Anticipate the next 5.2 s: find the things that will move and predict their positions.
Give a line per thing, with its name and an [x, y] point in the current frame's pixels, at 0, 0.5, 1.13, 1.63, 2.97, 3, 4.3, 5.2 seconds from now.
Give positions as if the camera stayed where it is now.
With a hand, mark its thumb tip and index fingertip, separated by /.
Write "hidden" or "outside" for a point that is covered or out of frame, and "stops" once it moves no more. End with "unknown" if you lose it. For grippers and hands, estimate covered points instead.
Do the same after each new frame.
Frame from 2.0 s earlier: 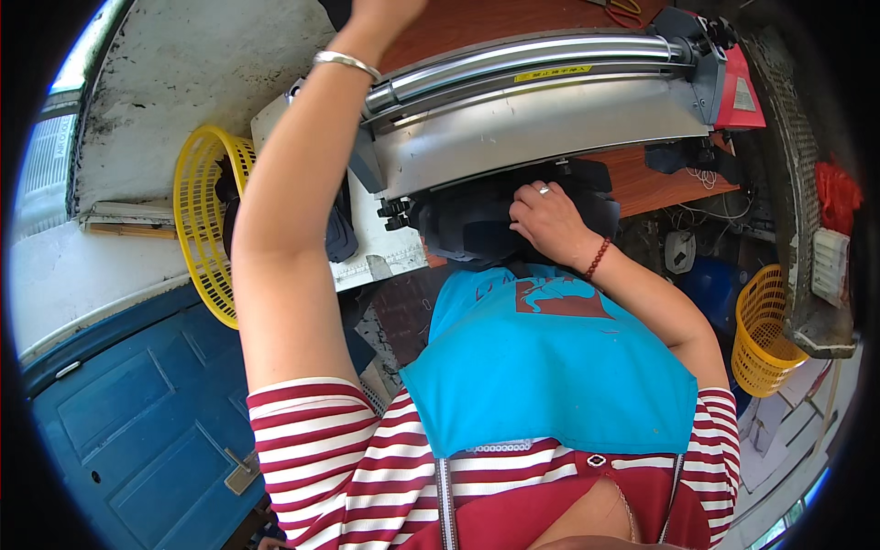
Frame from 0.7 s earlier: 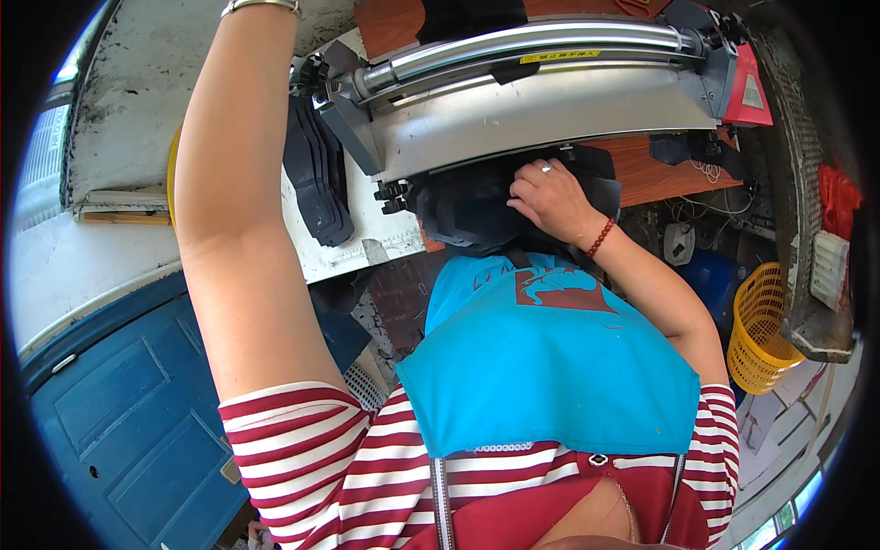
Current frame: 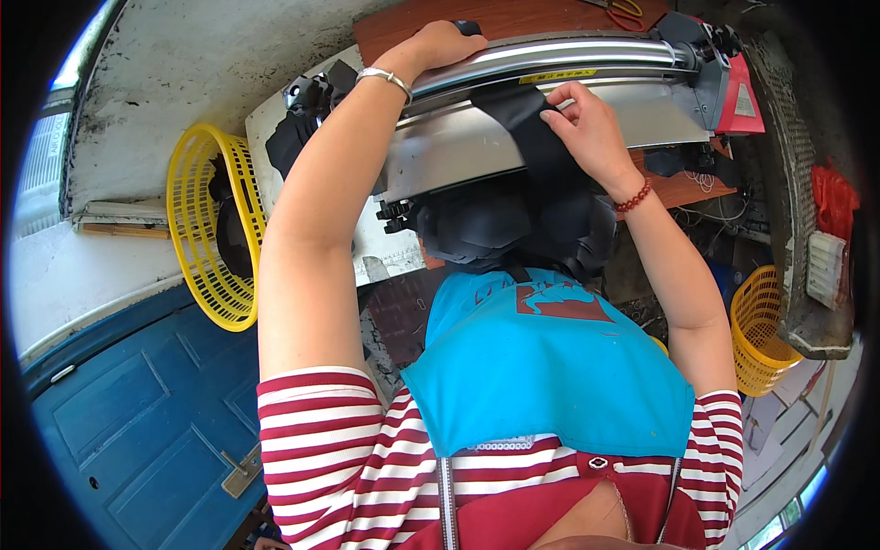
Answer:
bunch of black fabric pieces: [466, 27] [443, 31] [291, 35] [307, 184] hidden hidden hidden hidden
black fabric piece: [466, 27] [446, 31] [290, 32] [307, 184] hidden hidden hidden hidden
black fabric piece: [539, 144] [533, 90] [313, 8] [307, 181] [267, 149] stops
black fabric piece: hidden hidden hidden [496, 217] [553, 97] [551, 93] [452, 37] [464, 16]
black fabric piece: hidden hidden hidden hidden [492, 220] [492, 220] [535, 126] [479, 22]
left hand: [482, 47]/[461, 56] outside unknown
right hand: [545, 114]/[550, 103] [516, 211]/[519, 195] [516, 214]/[516, 205] [535, 222]/[536, 213] [514, 217]/[515, 202] [509, 215]/[511, 200] [547, 172]/[548, 162] [529, 119]/[528, 107]

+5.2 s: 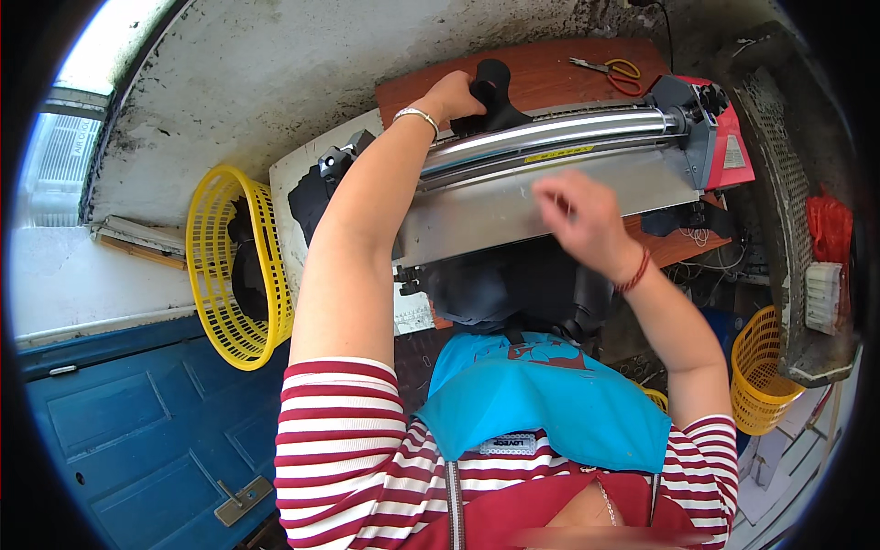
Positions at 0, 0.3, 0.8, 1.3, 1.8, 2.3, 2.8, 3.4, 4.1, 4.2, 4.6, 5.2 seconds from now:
black fabric piece: [484, 91] [493, 102] [458, 107] [477, 107] [477, 82] hidden hidden hidden hidden hidden hidden hidden
black fabric piece: [498, 99] [497, 107] [488, 77] [498, 42] [489, 30] [488, 71] [487, 116] [503, 112] [503, 108] [504, 108] [487, 109] [468, 107]
black fabric piece: hidden hidden hidden hidden hidden [519, 283] [512, 289] [543, 271] [543, 253] [543, 251] [545, 240] [552, 202]
left hand: [481, 111]/[476, 101] [491, 120]/[484, 114] [453, 66]/[451, 85] [471, 65]/[479, 73] [442, 30]/[444, 36] outside [451, 68]/[458, 69] [518, 113]/[489, 123] [491, 116]/[491, 114] [477, 105]/[491, 105] [475, 102]/[464, 103] [461, 78]/[460, 93]
right hand: [538, 201]/[537, 191] [503, 98]/[483, 77] [526, 58]/[514, 49] [534, 30]/[525, 18] [566, 51]/[557, 41] [569, 253]/[562, 244] [500, 287]/[502, 272] [557, 259]/[557, 237] [547, 220]/[545, 211] [544, 213]/[542, 205] [544, 203]/[542, 198] [576, 209]/[580, 200]

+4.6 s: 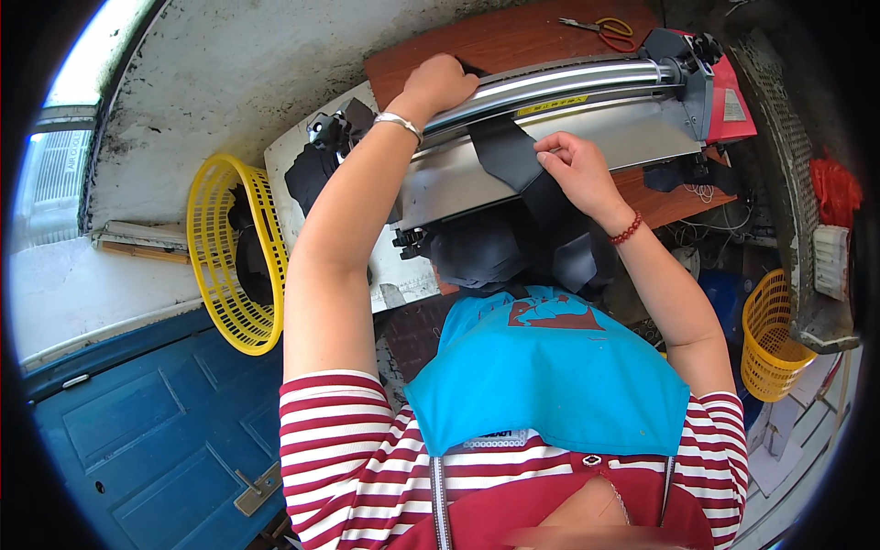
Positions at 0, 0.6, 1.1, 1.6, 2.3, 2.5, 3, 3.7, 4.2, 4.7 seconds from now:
black fabric piece: [472, 67] [451, 67] [441, 79] hidden hidden hidden hidden hidden hidden hidden
black fabric piece: [542, 192] [546, 154] [503, 71] [399, 74] [453, 79] hidden hidden hidden hidden hidden
black fabric piece: hidden hidden [498, 250] [543, 216] [523, 151] [499, 111] [445, 62] [470, 64] hidden hidden
black fabric piece: hidden hidden hidden hidden hidden [498, 250] [502, 242] [545, 156] [512, 70] [331, 42]
black fabric piece: hidden hidden hidden hidden hidden hidden hidden hidden [496, 248] [545, 201]
left hand: [460, 62]/[449, 65] [444, 42]/[444, 56] outside outside [444, 23]/[439, 26] outside outside [460, 73]/[456, 81] outside [454, 43]/[453, 41]
right hand: [538, 156]/[536, 152] [571, 160]/[575, 149] [502, 239]/[506, 219] [551, 193]/[548, 184] [522, 238]/[520, 223] [508, 241]/[506, 223] [516, 235]/[515, 226] [558, 145]/[562, 134] [502, 245]/[503, 231] [545, 172]/[546, 159]

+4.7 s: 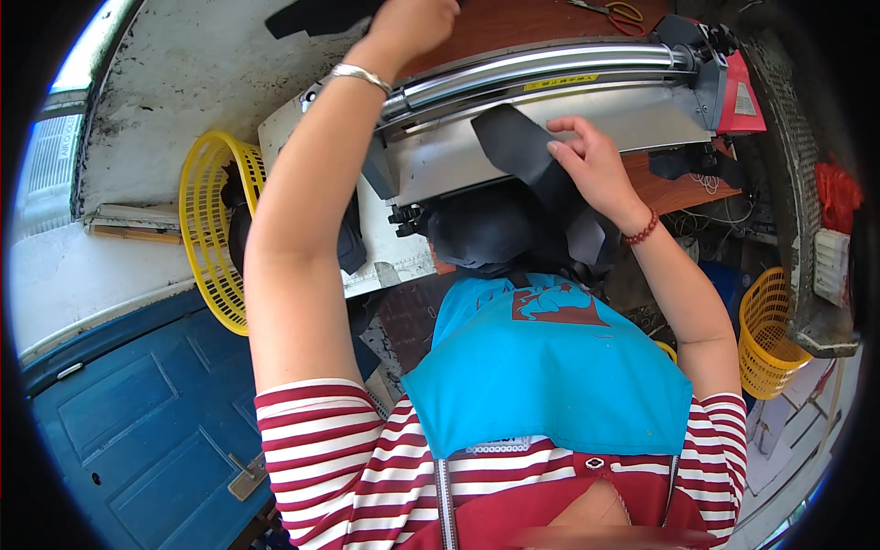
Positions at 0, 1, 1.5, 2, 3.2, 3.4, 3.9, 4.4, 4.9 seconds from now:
black fabric piece: [547, 179] [501, 39] [390, 27] [483, 35] [425, 33] [370, 31] hidden hidden hidden
black fabric piece: hidden [493, 227] [552, 181] [558, 159] [492, 15] [452, 14] [270, 108] [314, 181] [322, 196]
left hand: [453, 14]/[452, 13] outside [463, 46]/[456, 52] [493, 53]/[470, 68] outside outside [250, 157]/[238, 110] [308, 245]/[308, 228] [341, 265]/[335, 245]
right hand: [548, 149]/[548, 136] [506, 218]/[507, 206] [555, 139]/[554, 134] [546, 109]/[548, 106] [560, 185]/[566, 181] [544, 219]/[547, 215] [531, 249]/[534, 244] [532, 240]/[536, 236] [509, 234]/[505, 214]

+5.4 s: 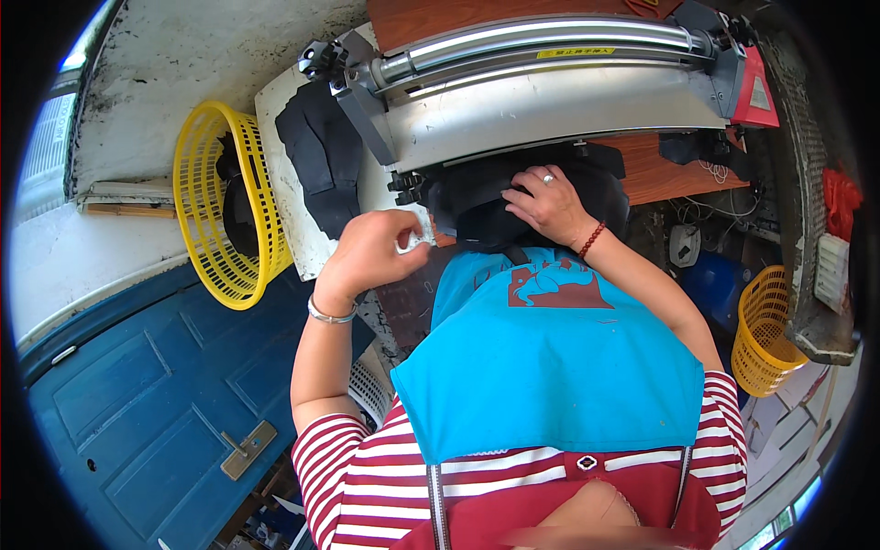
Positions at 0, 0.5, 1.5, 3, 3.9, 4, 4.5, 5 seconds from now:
black fabric piece: [509, 209] [518, 190] [563, 84] [475, 24] [442, 11] [420, 8] hidden hidden
black fabric piece: hidden hidden [503, 203] [533, 61] [446, 9] [424, 5] hidden hidden
black fabric piece: hidden hidden hidden [506, 201] [504, 196] [511, 199] [550, 128] [543, 90]
left hand: [419, 250]/[412, 237] [514, 32]/[517, 17] outside [474, 20]/[470, 28] outside outside [484, 32]/[475, 36] outside
right hand: [513, 208]/[509, 195] [531, 182]/[534, 174] [516, 206]/[513, 189] [533, 193]/[535, 185] [518, 194]/[524, 185] [529, 200]/[530, 190] [556, 97]/[549, 90] [533, 193]/[529, 177]

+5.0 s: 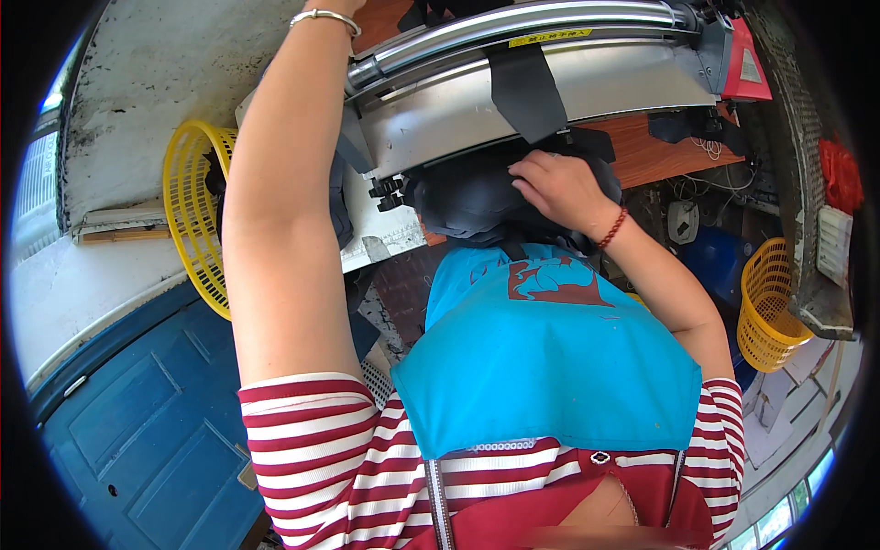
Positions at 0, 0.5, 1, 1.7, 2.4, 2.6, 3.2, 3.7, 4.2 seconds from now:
black fabric piece: [523, 80] outside hidden hidden hidden hidden hidden hidden hidden
black fabric piece: [495, 195] [494, 193] [532, 110] [489, 3] hidden hidden hidden hidden hidden
black fabric piece: hidden hidden hidden [484, 198] [543, 139] [540, 126] [518, 47] outside hidden
black fabric piece: hidden hidden hidden hidden hidden hidden [494, 195] [496, 187] [544, 127]
left hand: outside outside [472, 13]/[455, 30] outside [451, 17]/[431, 29] [465, 18]/[446, 36] outside outside [462, 4]/[454, 7]
right hand: [520, 188]/[514, 172] [510, 177]/[509, 168] [531, 74]/[533, 65] [491, 185]/[491, 166] [548, 97]/[540, 91] [535, 79]/[531, 67] [504, 175]/[506, 154] [508, 173]/[503, 161] [553, 97]/[548, 86]

